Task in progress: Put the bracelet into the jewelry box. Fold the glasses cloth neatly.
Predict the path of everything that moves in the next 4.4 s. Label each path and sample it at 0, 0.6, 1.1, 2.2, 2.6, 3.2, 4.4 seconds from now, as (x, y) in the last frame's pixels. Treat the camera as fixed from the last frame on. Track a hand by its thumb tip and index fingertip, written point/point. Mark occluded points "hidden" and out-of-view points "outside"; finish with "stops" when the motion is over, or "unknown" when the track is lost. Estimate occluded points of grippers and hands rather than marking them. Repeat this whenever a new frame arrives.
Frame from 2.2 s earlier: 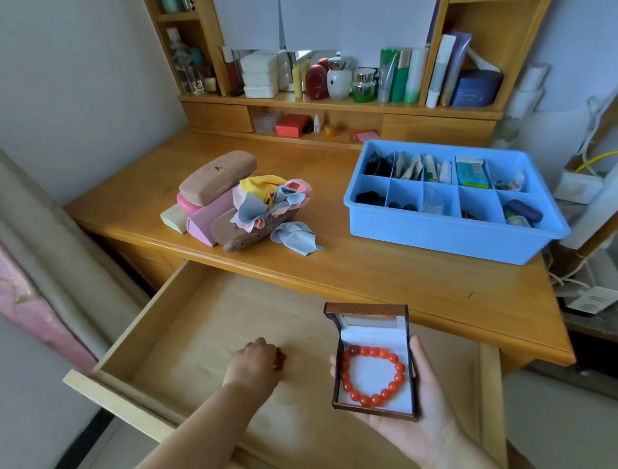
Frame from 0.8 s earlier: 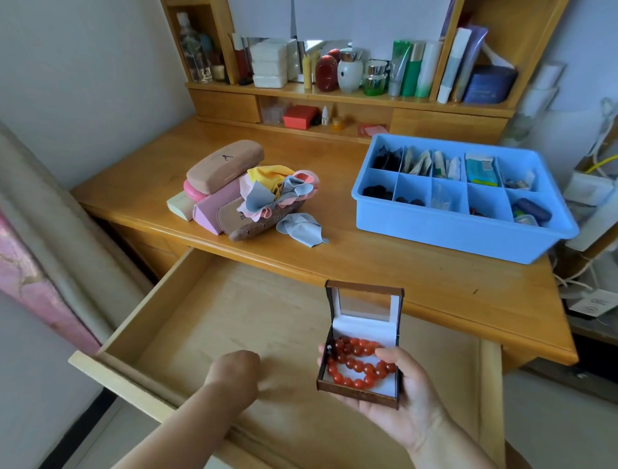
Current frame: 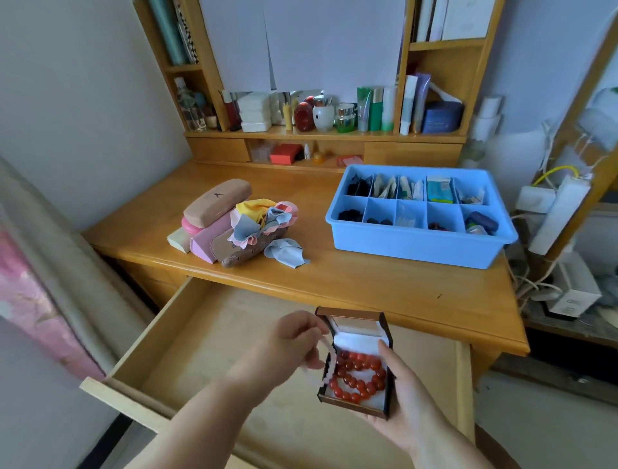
brown jewelry box: (355, 366) (368, 351) (367, 338) (386, 369) (389, 343) (434, 285) (417, 267)
orange-red bead bracelet: (355, 382) (378, 382) hidden hidden hidden hidden hidden
dark red bead bracelet: (360, 369) (381, 367) (362, 344) hidden hidden hidden hidden
pale pink bead bracelet: (328, 362) (386, 370) hidden hidden hidden hidden hidden
left hand: (309, 331)/(324, 336) (380, 390)/(380, 348) (392, 420)/(396, 368) (379, 330)/(376, 307) (409, 391)/(364, 306) (424, 305)/(414, 265) (310, 268)/(305, 252)
right hand: (369, 343)/(348, 352) (386, 338)/(351, 349) (396, 321)/(354, 337) unknown

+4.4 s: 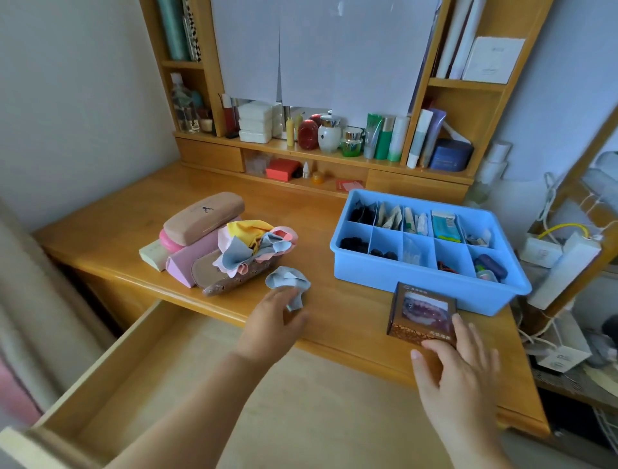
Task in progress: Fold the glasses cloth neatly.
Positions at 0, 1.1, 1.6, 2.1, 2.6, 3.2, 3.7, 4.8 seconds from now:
small light blue glasses cloth: (289, 283) (314, 436) (307, 439) (308, 438) (312, 438) (315, 433) (322, 434) (307, 415)
left hand: (305, 307)/(300, 288) (282, 412)/(284, 428) (268, 463)/(276, 463) (284, 406)/(287, 407) (290, 404)/(286, 402) (284, 413)/(288, 390) (301, 420)/(302, 388) (233, 244)/(231, 245)
right hand: (414, 362)/(421, 357) (345, 430)/(351, 430) outside (336, 434)/(341, 451) (340, 427)/(339, 427) (344, 446)/(335, 430) (330, 430)/(322, 425) (318, 429)/(311, 425)

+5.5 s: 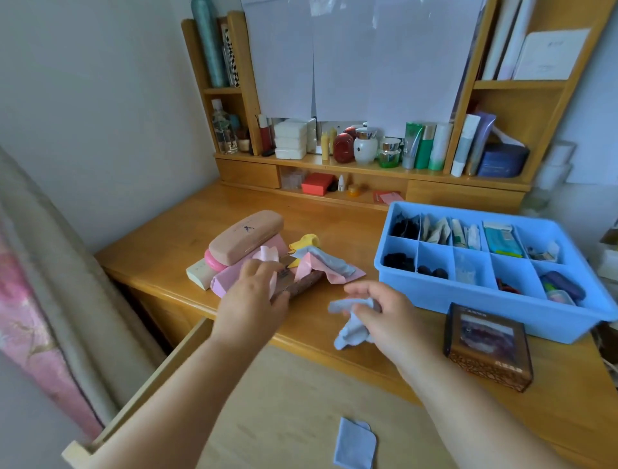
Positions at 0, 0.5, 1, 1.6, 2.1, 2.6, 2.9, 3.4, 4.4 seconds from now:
pale pink printed glasses cloth: (267, 261) (265, 270) (254, 272) (257, 413) (261, 429) outside outside outside outside
pink glasses cloth: (321, 270) (308, 260) (303, 232) (286, 448) outside stops
yellow glasses cloth: (304, 244) (296, 243) (306, 210) (266, 449) (269, 404) stops
light blue glasses cloth: (352, 324) (341, 264) (330, 207) (316, 391) outside hidden hidden hidden hidden
gray-blue printed glasses cloth: (328, 260) (312, 250) (335, 257) outside outside stops
left hand: (287, 289)/(281, 267) (261, 282)/(262, 288) (245, 256)/(257, 258) (242, 397)/(247, 409) (253, 393)/(254, 414) (378, 418)/(364, 457) (385, 450)/(384, 464) (415, 460)/outside outside
right hand: (355, 304)/(340, 289) (334, 276)/(294, 235) (326, 235)/(319, 229) (289, 442)/(287, 424) (321, 433)/(314, 429) outside outside outside outside

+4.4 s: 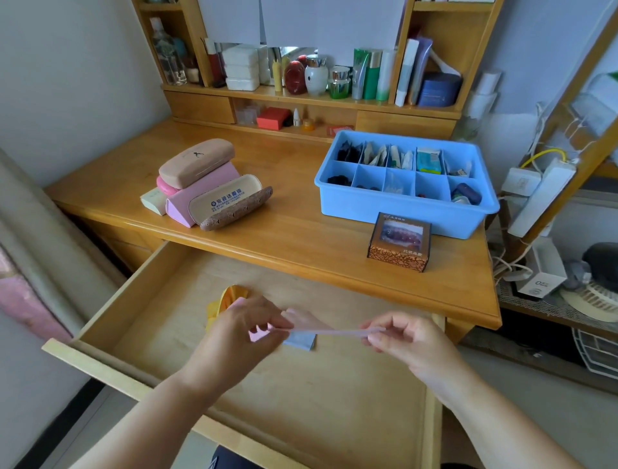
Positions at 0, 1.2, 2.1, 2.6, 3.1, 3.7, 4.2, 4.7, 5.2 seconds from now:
pale pink printed glasses cloth: (323, 331) (327, 355) (320, 355) (328, 349) (326, 329) (310, 289) (311, 244) stops
pink glasses cloth: (257, 327) (257, 327) (257, 327) (257, 327) (257, 327) (257, 327) (257, 327) (216, 328) (259, 324)
left hand: (286, 330)/(291, 331) (300, 326)/(303, 325) (286, 333)/(285, 340) (323, 342)/(334, 340) (310, 325)/(297, 300) (291, 298)/(300, 278) (290, 241)/(292, 230) (280, 299)/(276, 300) (281, 298)/(279, 302)
right hand: (366, 338)/(363, 336) (361, 347)/(360, 345) (351, 347)/(344, 338) (334, 332)/(302, 328) (337, 311)/(315, 310) (318, 306)/(331, 264) (331, 256)/(329, 251) (301, 335)/(296, 334) (278, 301)/(276, 309)

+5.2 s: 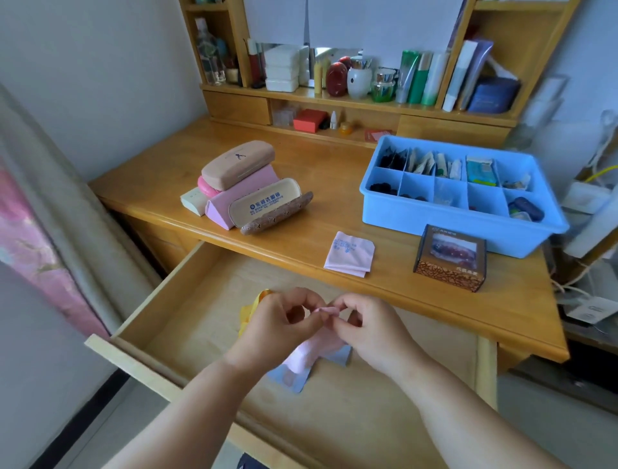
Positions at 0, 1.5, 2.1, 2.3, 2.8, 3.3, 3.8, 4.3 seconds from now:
pink glasses cloth: (314, 343) (354, 371) (353, 362) (351, 359) (356, 358) (362, 361) (370, 361) (362, 354)
left hand: (329, 313)/(327, 318) (312, 378)/(309, 381) (312, 334)/(311, 338) (311, 331)/(309, 334) (336, 341)/(353, 316) (369, 347)/(366, 348) (341, 345)/(362, 352) (341, 335)/(355, 346)
right hand: (324, 315)/(323, 324) (392, 402)/(394, 406) (396, 352)/(391, 351) (394, 346)/(389, 344) (386, 349)/(385, 350) (413, 305)/(371, 324) (384, 349)/(380, 346) (391, 340)/(388, 357)

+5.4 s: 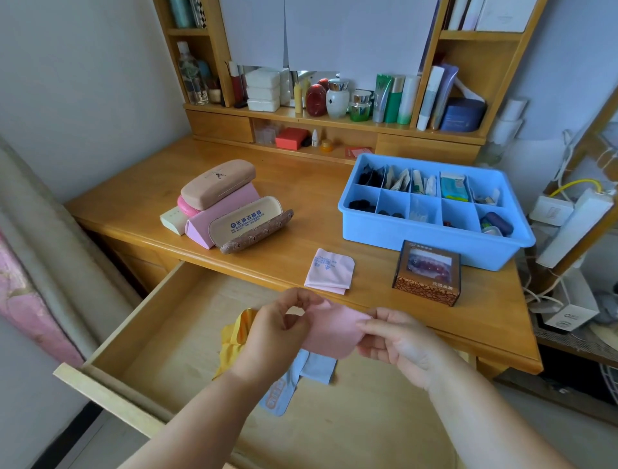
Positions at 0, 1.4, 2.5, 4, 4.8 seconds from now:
pink glasses cloth: (334, 329) (328, 253) (331, 271) stops
gray-blue printed glasses cloth: (282, 389) (282, 389) (284, 380) (342, 403) (346, 382)
left hand: (309, 316)/(323, 300) (305, 256)/(317, 248) (272, 348)/(278, 344) (317, 366)/(322, 368) (323, 348)/(317, 352)
right hand: (352, 325)/(355, 321) (347, 262)/(339, 255) (311, 373)/(308, 370) (375, 394)/(377, 406) (350, 378)/(344, 376)

